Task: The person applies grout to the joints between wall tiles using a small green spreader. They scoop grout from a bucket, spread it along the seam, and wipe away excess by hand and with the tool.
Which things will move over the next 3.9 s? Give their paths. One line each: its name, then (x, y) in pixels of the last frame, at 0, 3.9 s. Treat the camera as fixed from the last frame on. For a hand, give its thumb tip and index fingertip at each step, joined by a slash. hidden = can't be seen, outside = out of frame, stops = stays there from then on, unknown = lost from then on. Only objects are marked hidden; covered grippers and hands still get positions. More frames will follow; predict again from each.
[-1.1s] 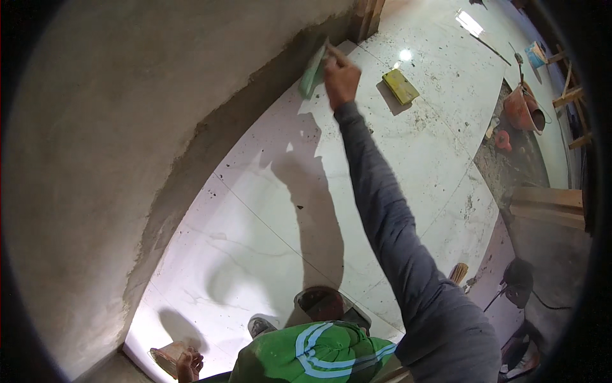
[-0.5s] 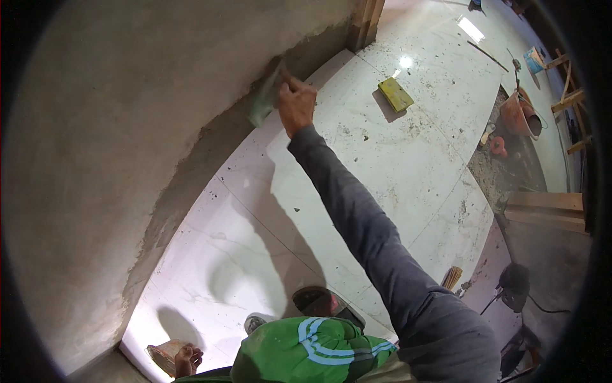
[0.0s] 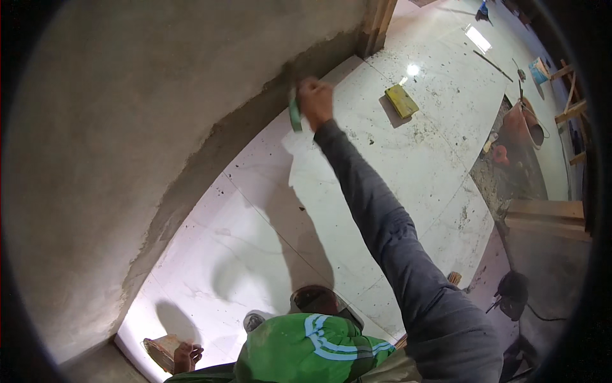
green grout float: (295, 108) (315, 116)
right hand: (310, 80)/(307, 82) (325, 104)/(320, 94)

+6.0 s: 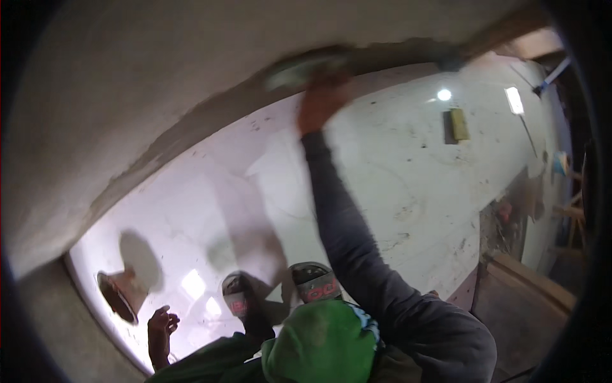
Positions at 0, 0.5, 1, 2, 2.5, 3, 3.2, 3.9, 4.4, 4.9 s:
green grout float: (304, 70) (292, 184) (299, 197) (287, 245) (286, 264) (270, 288) (270, 294) (267, 291) (266, 289) (260, 313)
left hand: (166, 315)/(169, 309) (217, 269)/(223, 267) (237, 242)/(236, 242) (250, 232)/(278, 238) (270, 266)/(283, 264) (272, 266)/(281, 265) (278, 270)/(289, 264) (280, 272)/(291, 260) (274, 270)/(285, 257) (276, 277)/(297, 272)
right hand: (310, 73)/(313, 69) (307, 182)/(312, 169) (310, 207)/(315, 189) (326, 239)/(307, 224) outside (316, 378)/(334, 361) outside/(330, 361) outside/(327, 362) outside/(325, 361) outside/(340, 377)

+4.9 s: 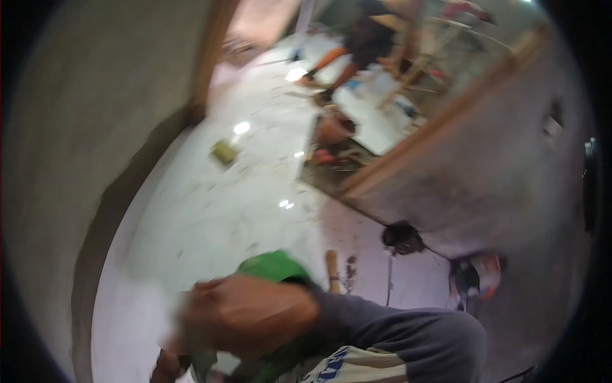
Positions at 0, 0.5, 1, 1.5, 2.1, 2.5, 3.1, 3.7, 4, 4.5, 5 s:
green grout float: (204, 364) (190, 343) (130, 353) (95, 378) outside (98, 330) (119, 280) (194, 228) (128, 297) outside outside
yellow float: (225, 151) (225, 151) (225, 151) (225, 151) (225, 151) (225, 151) (225, 151) (225, 151) (225, 151) (225, 151) (246, 170)
left hand: (182, 329)/(199, 322) (185, 349)/(190, 341) (127, 357)/(127, 348) outside/(94, 380) outside (96, 344)/(94, 347) (118, 290)/(110, 293) (181, 234)/(171, 225) (122, 295)/(114, 283) outside outside
right hand: (207, 341)/(196, 321) (228, 217)/(220, 214) (217, 224)/(222, 209) (216, 222)/(221, 205) (221, 221)/(225, 203) unknown

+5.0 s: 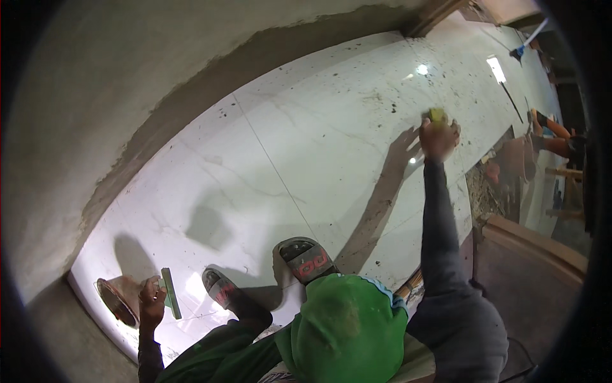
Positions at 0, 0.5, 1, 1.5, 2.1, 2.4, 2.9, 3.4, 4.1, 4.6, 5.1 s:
green grout float: (170, 293) (174, 294) (183, 297) (182, 276) (184, 272) (189, 263) (235, 222) (267, 163) (496, 145) hidden (568, 92)
yellow float: (437, 118) (450, 142) stops
left hand: (161, 290)/(157, 280) (167, 291)/(162, 281) (176, 296)/(173, 286) (172, 275)/(168, 263) (177, 270)/(173, 257) (185, 261)/(182, 250) (223, 225)/(223, 216) (267, 158)/(252, 125) (505, 125)/(501, 128) unknown
right hand: (420, 117)/(436, 108) (243, 132)/(239, 109) (396, 83)/(412, 72) (392, 115)/(402, 98) (389, 172)/(393, 159) (374, 214)/(366, 207) (408, 227)/(421, 214) (409, 230)/(429, 220) (418, 228)/(436, 223) unknown

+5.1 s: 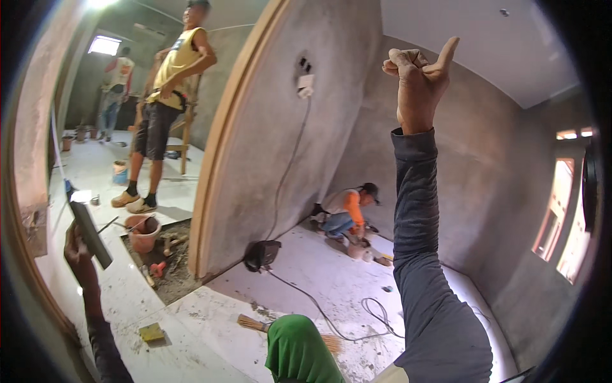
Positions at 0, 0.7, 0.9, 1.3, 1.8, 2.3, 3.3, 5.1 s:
green grout float: (91, 235) (47, 240) (42, 251) (67, 217) (130, 269) (147, 364) (98, 382) (75, 355)
left hand: (78, 232)/(79, 219) (32, 245)/(30, 227) (32, 260)/(27, 239) (45, 236)/(42, 219) (112, 280)/(116, 270) (149, 365)/(157, 363) outside outside
right hand: (396, 53)/(449, 47) (327, 103)/(337, 81) (328, 99)/(326, 93) (242, 338)/(256, 337) (139, 279)/(130, 285) (166, 354)/(154, 354) outside (82, 359)/(75, 354)

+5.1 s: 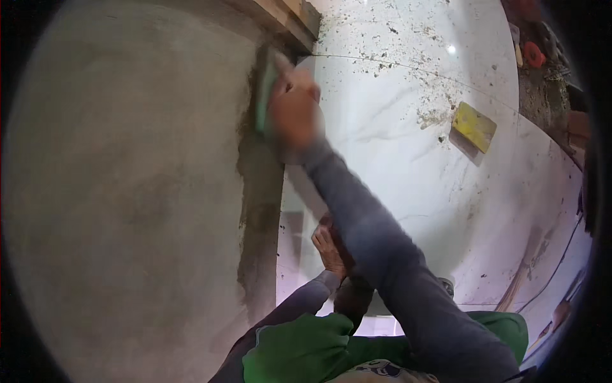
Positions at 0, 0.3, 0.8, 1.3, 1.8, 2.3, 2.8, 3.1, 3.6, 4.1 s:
green grout float: (267, 91) (283, 80) (277, 105) (295, 65) (278, 143) (397, 136) (493, 237) (481, 292) (512, 263) (512, 263)
left hand: (342, 233)/(334, 218) (348, 232)/(340, 216) (341, 232)/(336, 220) (348, 229)/(345, 217) (340, 230)/(327, 220) (347, 228)/(340, 212) (329, 218)/(329, 205) (385, 216)/(375, 225) outside/(511, 373) unknown
right hand: (289, 81)/(281, 69) (294, 74)/(291, 58) (291, 95)/(289, 78) (302, 77)/(301, 62) (294, 131)/(289, 114) (406, 117)/(400, 98) (485, 216)/(476, 198) (468, 271)/(461, 256) (516, 220)/(524, 203) (521, 219)/(534, 204)

